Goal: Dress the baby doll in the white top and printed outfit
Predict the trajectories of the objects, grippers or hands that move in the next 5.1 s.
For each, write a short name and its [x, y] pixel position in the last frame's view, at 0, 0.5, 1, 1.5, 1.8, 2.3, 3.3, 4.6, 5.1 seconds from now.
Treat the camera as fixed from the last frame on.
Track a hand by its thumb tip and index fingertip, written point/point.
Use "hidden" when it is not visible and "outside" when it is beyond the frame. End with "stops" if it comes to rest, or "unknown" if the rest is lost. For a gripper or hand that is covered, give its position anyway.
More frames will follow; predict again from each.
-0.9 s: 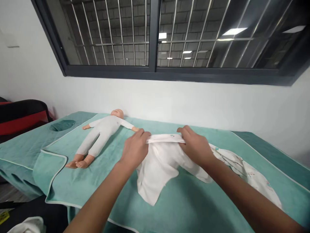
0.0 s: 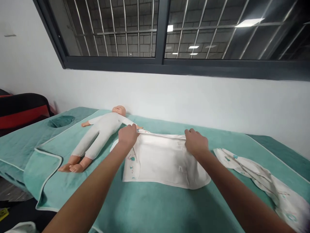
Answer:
left hand: [138, 133]/[134, 131] [150, 142]/[149, 140] [151, 142]/[150, 140] [149, 149]/[151, 147] [155, 174]/[155, 170] [148, 169]/[145, 175] [116, 137]/[119, 132] [129, 139]/[130, 137] [138, 168]/[138, 163]
right hand: [192, 141]/[187, 137] [161, 142]/[163, 137] [161, 142]/[163, 137] [154, 148]/[156, 141] [154, 148]/[156, 141] [153, 157]/[153, 147] [199, 137]/[201, 137] [162, 145]/[159, 139] [149, 139]/[143, 140]

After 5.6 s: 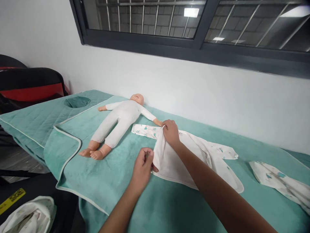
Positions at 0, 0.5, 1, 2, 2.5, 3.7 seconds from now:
white printed baby top: [182, 161] [184, 160] [185, 160] [187, 159] [188, 160] [176, 158]
left hand: [153, 152]/[154, 156] [158, 165]/[163, 161] [180, 175]/[183, 172] [221, 183]/[226, 181] [239, 199]/[234, 194] [250, 211]/[242, 215]
right hand: [167, 127]/[161, 127] [170, 136]/[167, 130] [213, 144]/[213, 147] [209, 141]/[206, 139] [204, 141]/[201, 137] [195, 150]/[191, 140]

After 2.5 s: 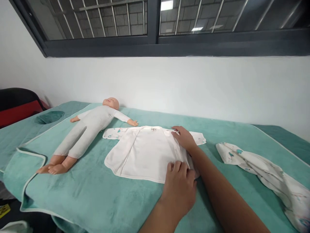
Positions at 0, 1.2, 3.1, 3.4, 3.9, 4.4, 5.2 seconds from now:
white printed baby top: [153, 154] [137, 155] [137, 155] [137, 155] [137, 155] [137, 155] [129, 152]
baby doll with white cloth body: [97, 120] [97, 120] [120, 115] [156, 136] [159, 143] [153, 140] [158, 139]
left hand: [196, 181]/[193, 178] [201, 191]/[196, 196] [105, 124]/[115, 124] [148, 152]/[148, 141] [141, 142]/[144, 144] [135, 139]/[136, 137] [124, 131]/[123, 134]
right hand: [174, 132]/[172, 129] [161, 143]/[160, 134] [132, 95]/[135, 102] [156, 111]/[156, 112] [151, 115]/[155, 111] [131, 127]/[131, 126] [135, 131]/[138, 131]

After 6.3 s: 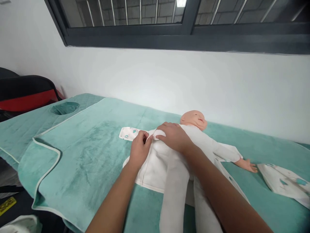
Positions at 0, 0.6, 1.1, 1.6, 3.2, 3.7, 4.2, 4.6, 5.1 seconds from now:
white printed baby top: [159, 166] [168, 165] [182, 169] [203, 189] hidden [198, 166] [192, 162] [182, 156] [173, 158]
white printed baby pants: [287, 183] [287, 183] [287, 183] [287, 183] [287, 183] [287, 183] [287, 183] [287, 183] outside
baby doll with white cloth body: [194, 152] [195, 155] [179, 157] [184, 161] [170, 153] [167, 151] stops
left hand: [151, 136]/[149, 139] [153, 133]/[154, 136] [156, 134]/[155, 134] [176, 156]/[176, 164] [202, 145]/[206, 142] [201, 148]/[201, 140] [203, 132]/[197, 124] [177, 133]/[185, 128] [178, 164]/[176, 146]
right hand: [158, 134]/[158, 132] [195, 125]/[191, 134] [179, 126]/[176, 133] [190, 138]/[186, 133] unknown

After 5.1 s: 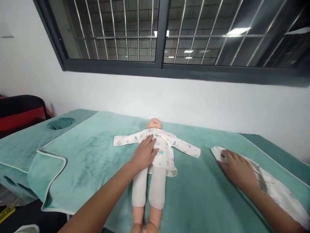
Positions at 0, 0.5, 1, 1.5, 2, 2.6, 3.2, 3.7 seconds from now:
white printed baby pants: [264, 183] [171, 159] [107, 205] [107, 195] hidden hidden hidden hidden
left hand: [158, 149]/[157, 140] [157, 173]/[158, 153] [137, 158]/[142, 148] [154, 196]/[143, 134] [95, 136]/[106, 135] [99, 147]/[91, 152] [94, 153]/[100, 139] [120, 170]/[125, 162]
right hand: [218, 161]/[219, 156] [181, 138]/[177, 137] [153, 176]/[153, 147] [159, 141]/[155, 137] [134, 159]/[140, 125] outside/[99, 198] outside [145, 170]/[145, 183]

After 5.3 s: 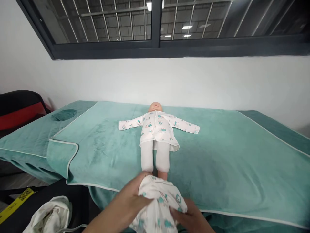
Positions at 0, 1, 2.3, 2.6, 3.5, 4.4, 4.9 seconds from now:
white printed baby pants: [159, 206] [160, 169] [156, 162] [154, 159] [157, 163] [152, 185] [148, 175]
left hand: [159, 198]/[164, 186] [164, 142]/[167, 138] [158, 144]/[158, 145] [154, 133]/[155, 133] [151, 145]/[153, 144] unknown

